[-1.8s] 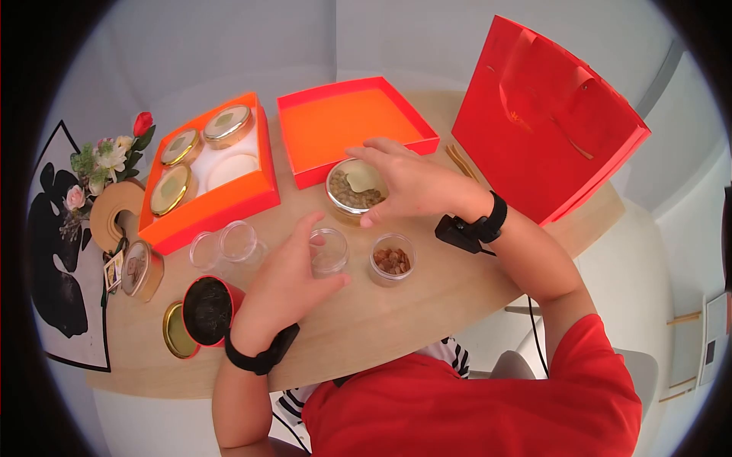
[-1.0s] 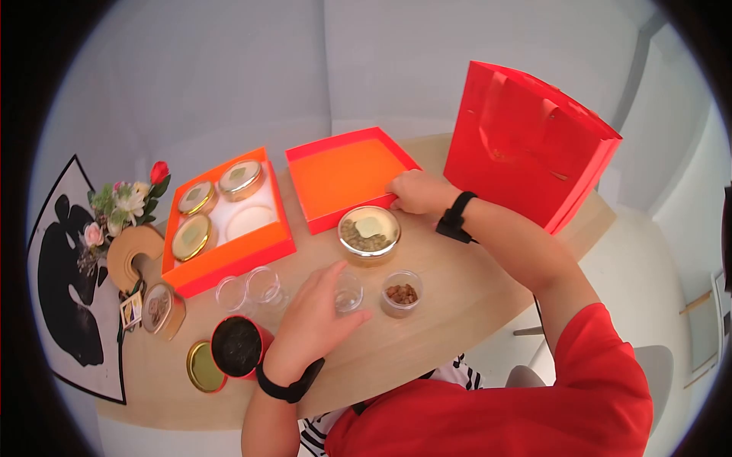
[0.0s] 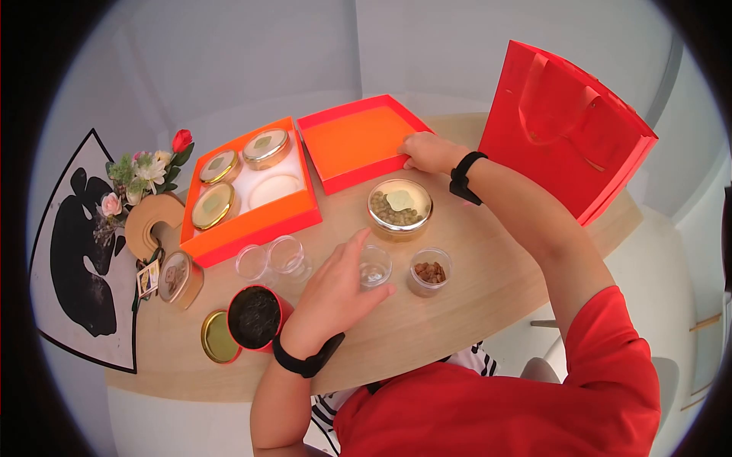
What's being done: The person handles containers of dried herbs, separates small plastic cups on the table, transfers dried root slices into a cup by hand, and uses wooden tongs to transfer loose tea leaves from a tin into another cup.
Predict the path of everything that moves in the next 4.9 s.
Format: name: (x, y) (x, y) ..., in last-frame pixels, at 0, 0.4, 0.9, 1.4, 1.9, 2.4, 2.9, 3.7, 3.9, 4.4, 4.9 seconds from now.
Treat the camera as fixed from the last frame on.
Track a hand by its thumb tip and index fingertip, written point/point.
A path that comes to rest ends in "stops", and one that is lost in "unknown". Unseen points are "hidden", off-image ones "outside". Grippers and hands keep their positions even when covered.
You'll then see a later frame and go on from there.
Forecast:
gold-rimmed round jar of green buds: (399, 208) (399, 208) (384, 207) (359, 197) stops
clear plastic jar of dried root slices: (429, 272) (429, 272) (429, 272) (429, 272) (425, 270) (383, 266) (347, 247) (352, 249) (350, 245) (346, 241) (333, 234)
pinch of dried root slices: hidden hidden hidden hidden hidden hidden hidden hidden hidden (357, 240) (366, 203)
left hand: (388, 288)/(363, 229) (381, 285)/(357, 227) (380, 286)/(356, 226) (375, 286)/(354, 234) (384, 279)/(366, 228) (395, 302)/(376, 224) (368, 258)/(342, 203) (367, 270)/(352, 214) (373, 266)/(352, 209) (371, 264)/(344, 208) (361, 255)/(328, 207)
right hand: (406, 167)/(407, 159) (405, 165)/(399, 152) (393, 242)/(370, 184) (377, 217)/(378, 172) (441, 289)/(412, 243) (390, 301)/(384, 228) (410, 232)/(387, 227) (402, 267)/(398, 263) (402, 257)/(387, 258) (396, 234)/(370, 240) (381, 204)/(377, 207)

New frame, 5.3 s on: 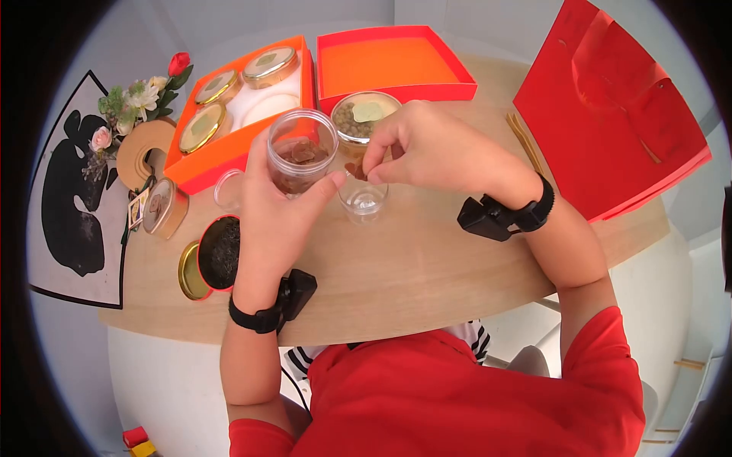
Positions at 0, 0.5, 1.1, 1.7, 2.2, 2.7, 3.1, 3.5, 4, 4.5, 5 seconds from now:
clear plastic jar of dried root slices: (301, 153) (304, 153) (294, 149) (212, 134) (189, 156) (228, 158) (292, 163) (328, 179) (343, 149) (331, 161) (334, 162)
pinch of dried root slices: (357, 169) (367, 182) (364, 184) (370, 200) (370, 200) (370, 200) (370, 200) hidden hidden hidden hidden
dried root slice: hidden hidden hidden (251, 328) (289, 276) (336, 218) (374, 174) hidden hidden hidden hidden
left hand: (341, 174)/(298, 126) (346, 175)/(304, 128) (342, 169)/(299, 122) (244, 148)/(222, 98) (208, 169)/(197, 123) (268, 182)/(242, 126) (339, 199)/(305, 129) (359, 219)/(338, 133) (363, 189)/(354, 108) (357, 196)/(341, 120) (362, 197)/(338, 124)
right hand: (379, 175)/(379, 173) (377, 175)/(364, 169) (370, 173)/(358, 170) (334, 281)/(333, 269) (286, 357)/(266, 326) (315, 361)/(314, 348) (393, 167)/(386, 167) (391, 180)/(382, 172) (387, 198)/(379, 179) (353, 205)/(345, 189) (360, 200)/(352, 186)

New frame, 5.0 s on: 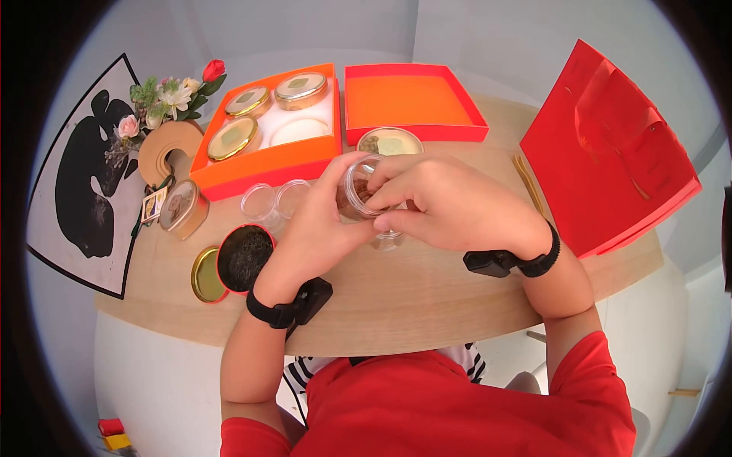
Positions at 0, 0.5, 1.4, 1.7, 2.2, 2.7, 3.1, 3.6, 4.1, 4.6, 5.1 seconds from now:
clear plastic jar of dried root slices: (365, 190) (367, 189) (357, 182) (361, 184) (364, 190) (368, 193) (366, 195) (366, 190) (364, 187) (352, 176) (341, 167)
pinch of dried root slices: hidden hidden hidden hidden hidden hidden hidden hidden (384, 177) (410, 167) (384, 211)
left hand: (387, 223)/(371, 156) (391, 224)/(372, 159) (373, 210)/(355, 151) (373, 215)/(364, 152) (378, 218)/(371, 155) (380, 223)/(376, 160) (381, 224)/(377, 163) (383, 218)/(372, 156) (386, 220)/(369, 157) (376, 206)/(355, 150) (371, 190)/(338, 143)
right hand: (389, 224)/(381, 212) (391, 195)/(371, 184) (404, 216)/(394, 216) (417, 213)/(407, 205) (402, 212)/(398, 202) (396, 231)/(399, 224) (393, 233)/(394, 222) (398, 219)/(395, 210) (395, 176)/(386, 178) (423, 157)/(416, 167) (402, 207)/(400, 210)

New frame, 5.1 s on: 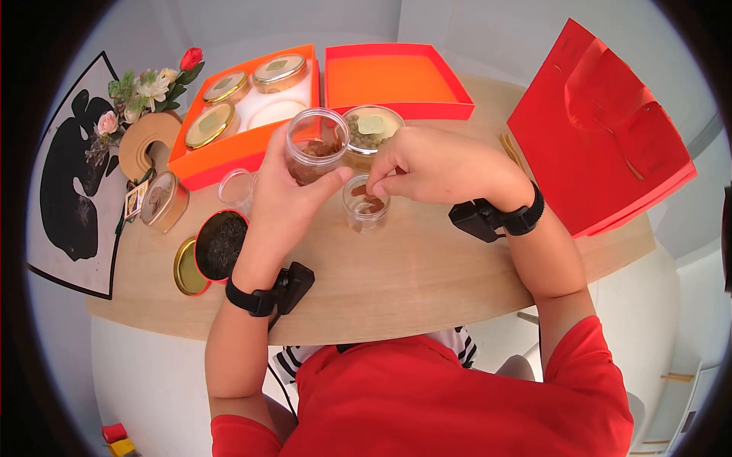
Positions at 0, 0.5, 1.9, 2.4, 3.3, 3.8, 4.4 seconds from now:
clear plastic jar of dried root slices: (317, 146) (320, 147) (335, 165) (341, 170) (344, 167) (343, 163) (330, 156)
pinch of dried root slices: (364, 191) (366, 206) hidden hidden hidden hidden hidden
left hand: (348, 169)/(314, 121) (353, 172)/(320, 122) (358, 189)/(340, 121) (359, 202)/(354, 125) (367, 203)/(355, 128) (368, 199)/(348, 132) (349, 186)/(331, 121)
right hand: (383, 186)/(382, 189) (377, 190)/(368, 190) (385, 193)/(363, 187) (378, 203)/(357, 190) (380, 198)/(373, 189) (375, 164)/(357, 166) (398, 162)/(387, 171)

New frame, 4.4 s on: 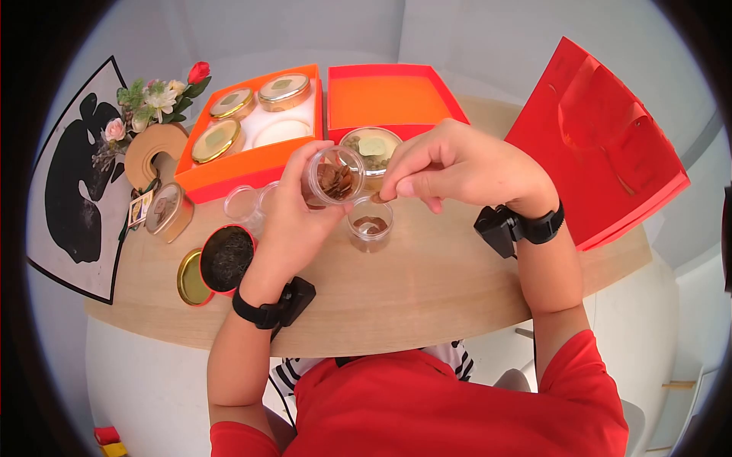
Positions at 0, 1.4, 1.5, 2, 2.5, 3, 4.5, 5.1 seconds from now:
clear plastic jar of dried root slices: (333, 177) (343, 190) (344, 189) (343, 188) (345, 189) (340, 186) (331, 175) (332, 175)
left hand: (350, 206)/(334, 144) (359, 220)/(353, 155) (359, 220)/(353, 155) (364, 216)/(350, 152) (367, 221)/(354, 156) (363, 220)/(347, 157) (353, 204)/(331, 151) (355, 203)/(330, 149)
right hand: (396, 185)/(386, 193) (378, 222)/(370, 213) (378, 217)/(368, 211) (378, 219)/(375, 205) (376, 220)/(367, 204) (378, 189)/(362, 189) (382, 211)/(374, 210) (391, 204)/(367, 209)

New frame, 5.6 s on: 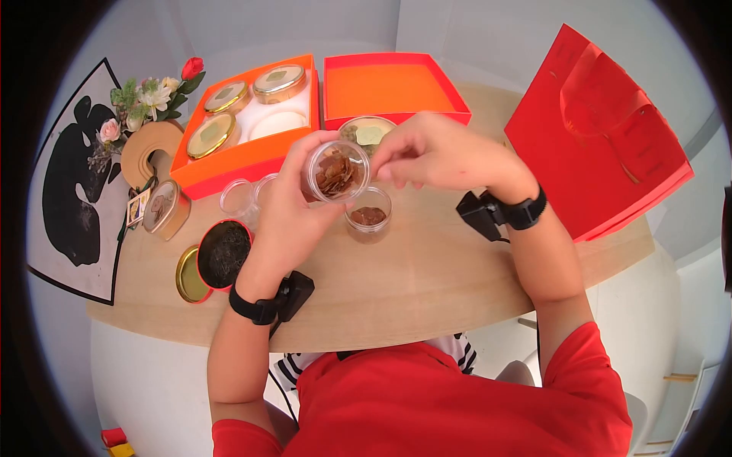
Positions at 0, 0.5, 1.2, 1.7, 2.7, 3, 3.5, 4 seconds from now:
clear plastic jar of dried root slices: (336, 173) (338, 177) (341, 183) (338, 181) (333, 172) (329, 169) (321, 165) (321, 165)
pinch of dried root slices: hidden hidden hidden hidden (346, 171) (354, 164) (379, 189) (371, 211)
left hand: (354, 200)/(337, 135) (357, 205)/(347, 138) (355, 217)/(354, 146) (353, 213)/(349, 142) (358, 203)/(339, 140) (351, 198)/(333, 141) (347, 191)/(320, 137) (348, 190)/(320, 134)
right hand: (388, 175)/(380, 176) (387, 196)/(371, 190) (379, 218)/(370, 206) (376, 218)/(360, 205) (387, 177)/(355, 174) (397, 161)/(362, 160) (408, 191)/(385, 193) (397, 212)/(384, 204)

